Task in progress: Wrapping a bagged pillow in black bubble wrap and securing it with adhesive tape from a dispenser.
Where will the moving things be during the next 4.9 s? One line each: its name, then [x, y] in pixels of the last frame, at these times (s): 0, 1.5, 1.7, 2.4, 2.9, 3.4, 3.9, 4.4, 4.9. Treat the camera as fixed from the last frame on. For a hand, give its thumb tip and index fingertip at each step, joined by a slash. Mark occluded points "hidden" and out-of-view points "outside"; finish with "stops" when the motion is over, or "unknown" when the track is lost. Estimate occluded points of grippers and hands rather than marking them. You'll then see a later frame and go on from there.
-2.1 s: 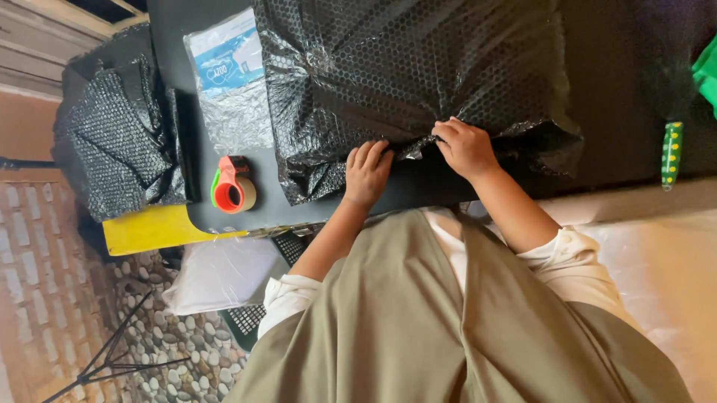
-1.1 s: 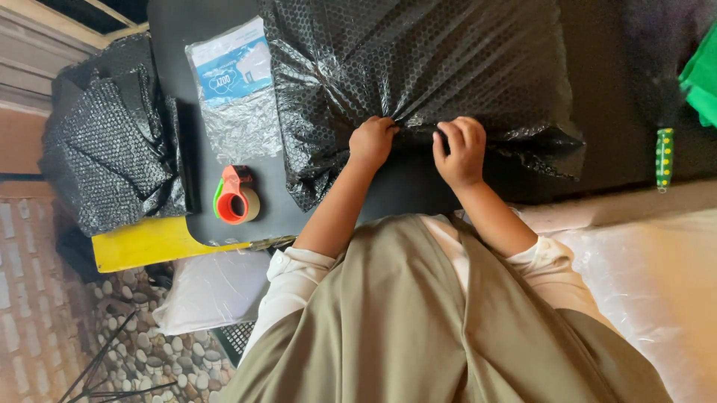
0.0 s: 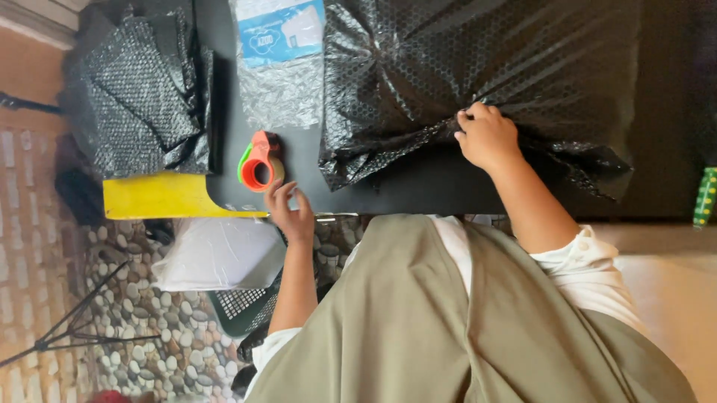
pillow wrapped in black bubble wrap: [476, 50] [468, 69] [479, 76] [486, 44] [481, 43] [485, 33] [482, 44] [481, 53] [471, 54]
strip of clear adhesive tape: hidden [274, 202] [383, 182] [471, 109] [463, 114] [466, 119] [468, 125] stops
left hand: [296, 191]/[293, 184] [267, 200]/[266, 198] [375, 170]/[377, 168] [459, 118]/[477, 92] [452, 125]/[462, 100] [349, 140]/[331, 122] [328, 160]/[321, 159] [369, 186]/[348, 156] [365, 176]/[365, 159]
right hand: [458, 135]/[460, 118] [484, 139]/[478, 97] [487, 136]/[481, 98] [476, 130]/[481, 105] [463, 126]/[468, 100] [447, 140]/[467, 103] [381, 180]/[363, 157] [377, 173]/[378, 171] [360, 175]/[371, 181]

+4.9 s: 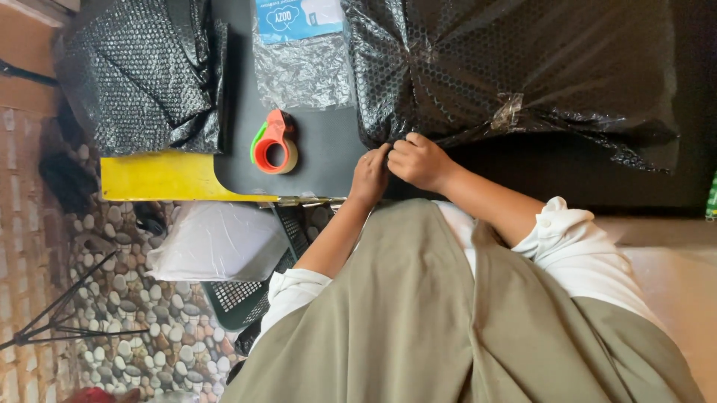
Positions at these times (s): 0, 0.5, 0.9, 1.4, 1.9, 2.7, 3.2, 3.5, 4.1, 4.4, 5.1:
pillow wrapped in black bubble wrap: [510, 36] [509, 29] [502, 31] [478, 44] [458, 63] [477, 63] [497, 47] [513, 47] [527, 49] [515, 49] [514, 35]
strip of clear adhesive tape: hidden hidden hidden hidden [260, 196] [265, 230] [385, 148] [383, 132] [389, 124] [377, 101] hidden
left hand: [387, 161]/[388, 143] [386, 145]/[373, 135] [383, 131]/[377, 127] [353, 142]/[351, 134] [254, 195]/[250, 182] [259, 225]/[260, 226] [373, 140]/[369, 137] [373, 125]/[367, 123] [397, 143]/[396, 125] [378, 118]/[382, 95] [582, 166]/[601, 163]
right hand: [389, 157]/[399, 164] [383, 134]/[393, 128] [424, 105]/[425, 100] [402, 142]/[402, 129] [408, 141]/[406, 131] [407, 140]/[405, 130] [406, 140]/[405, 129] [407, 141]/[403, 128] [409, 143]/[402, 132] [478, 140]/[471, 130] [605, 189]/[627, 184]

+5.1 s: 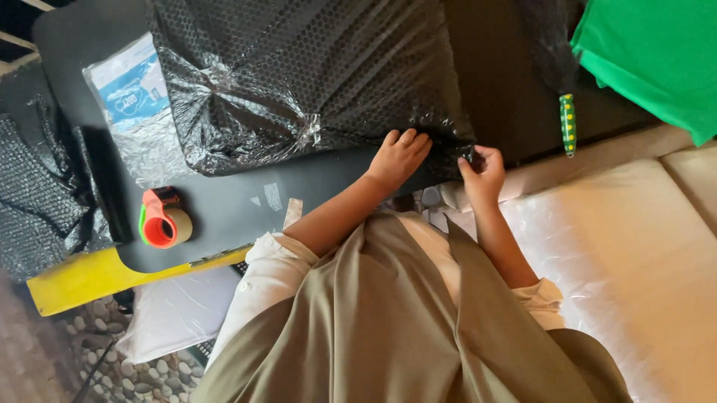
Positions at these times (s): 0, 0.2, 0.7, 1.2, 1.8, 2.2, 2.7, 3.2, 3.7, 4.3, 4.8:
pillow wrapped in black bubble wrap: [308, 56] [311, 55] [314, 53] [307, 51] [310, 74] [324, 71] [317, 86] [343, 98] [341, 101] [309, 99] [304, 70]
strip of clear adhesive tape: hidden hidden hidden hidden hidden [195, 263] [191, 264] [183, 278] [174, 329] [379, 229] [426, 168]
left hand: [421, 150]/[432, 143] [423, 150]/[428, 148] [439, 146]/[435, 150] [432, 128]/[433, 125] [258, 204]/[250, 197] [206, 293]/[208, 291] [185, 265]/[182, 261] [177, 284]/[179, 292] [160, 331]/[159, 336] [367, 224]/[368, 217] [416, 160]/[413, 157]
right hand: [460, 159]/[475, 148] [454, 158]/[459, 148] [436, 166]/[435, 135] [443, 124]/[453, 125] [440, 112]/[455, 97] [443, 113]/[446, 101] [432, 134]/[433, 119] [445, 124]/[451, 118] [436, 127]/[443, 115] [420, 142]/[437, 134] [416, 147]/[433, 139]

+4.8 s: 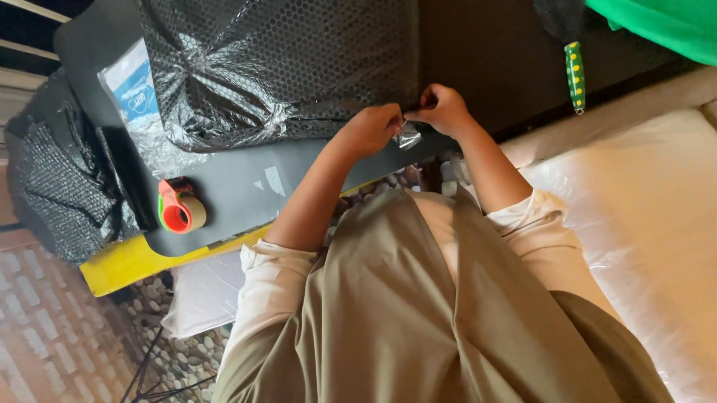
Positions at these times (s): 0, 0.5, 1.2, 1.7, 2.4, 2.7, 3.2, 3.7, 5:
pillow wrapped in black bubble wrap: [280, 47] [285, 39] [281, 39] [280, 40] [283, 37] [283, 34] [283, 24] [278, 15] [334, 22]
strip of clear adhesive tape: [408, 135] [400, 132] [404, 138] [402, 132] [400, 116] [398, 101] [391, 98] [126, 13] [126, 13]
left hand: [398, 128]/[394, 126] [391, 133]/[391, 138] [393, 131]/[396, 133] [382, 141]/[395, 130] [395, 108]/[384, 109] [395, 83]/[386, 84] [393, 90]/[380, 65] [363, 125]/[341, 97] [300, 210]/[298, 200]
right hand: [404, 116]/[422, 106] [417, 113]/[404, 103] [413, 120]/[419, 136] [415, 133]/[419, 132] [408, 118]/[420, 120] [408, 114]/[418, 107] [402, 120]/[401, 86] [426, 39]/outside [358, 132]/[380, 147]

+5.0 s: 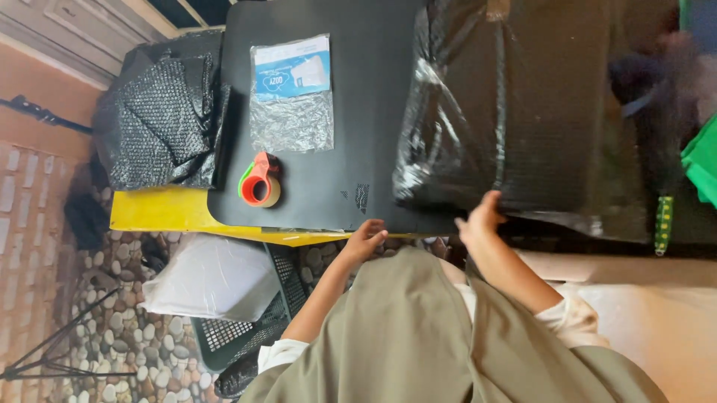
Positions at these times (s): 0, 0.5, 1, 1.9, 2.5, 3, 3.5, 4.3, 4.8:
pillow wrapped in black bubble wrap: [527, 101] [478, 112] [472, 98] [451, 98] [458, 99] [456, 87] [457, 90] [451, 96] [453, 108]
left hand: [388, 232]/[384, 223] [402, 216]/[379, 198] [382, 171]/[345, 153] [430, 178]/[430, 167] [425, 149]/[422, 133] [422, 141]/[428, 132] [441, 176]/[438, 149] [439, 186]/[444, 182] [432, 209]/[463, 207]
right hand: [486, 188]/[487, 209] [514, 174]/[527, 160] [472, 240]/[475, 226] [453, 225]/[453, 217] [481, 202]/[480, 195] [474, 84]/[471, 81] [519, 118]/[534, 103] [522, 176]/[527, 172] [468, 216]/[475, 212]

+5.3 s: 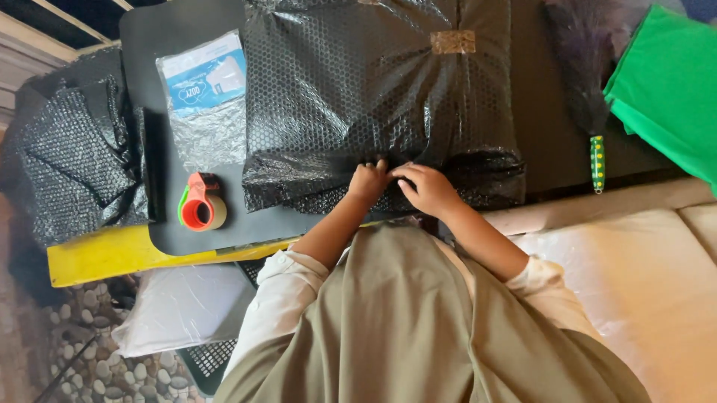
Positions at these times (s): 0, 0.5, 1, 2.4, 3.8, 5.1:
pillow wrapped in black bubble wrap: [379, 87] [382, 81] [378, 84] [372, 73] [365, 107] [378, 90]
strip of clear adhesive tape: hidden hidden hidden hidden [229, 255] [373, 159]
left hand: [386, 175]/[402, 166] [375, 203]/[381, 187] [377, 159]/[376, 158] [337, 146]/[338, 135] [245, 267]/[240, 264] [363, 143]/[366, 144]
right hand: [404, 180]/[399, 172] [410, 210]/[398, 168] [414, 173]/[406, 162] [383, 171]/[373, 135] [372, 167]/[381, 135] [395, 145]/[380, 112]

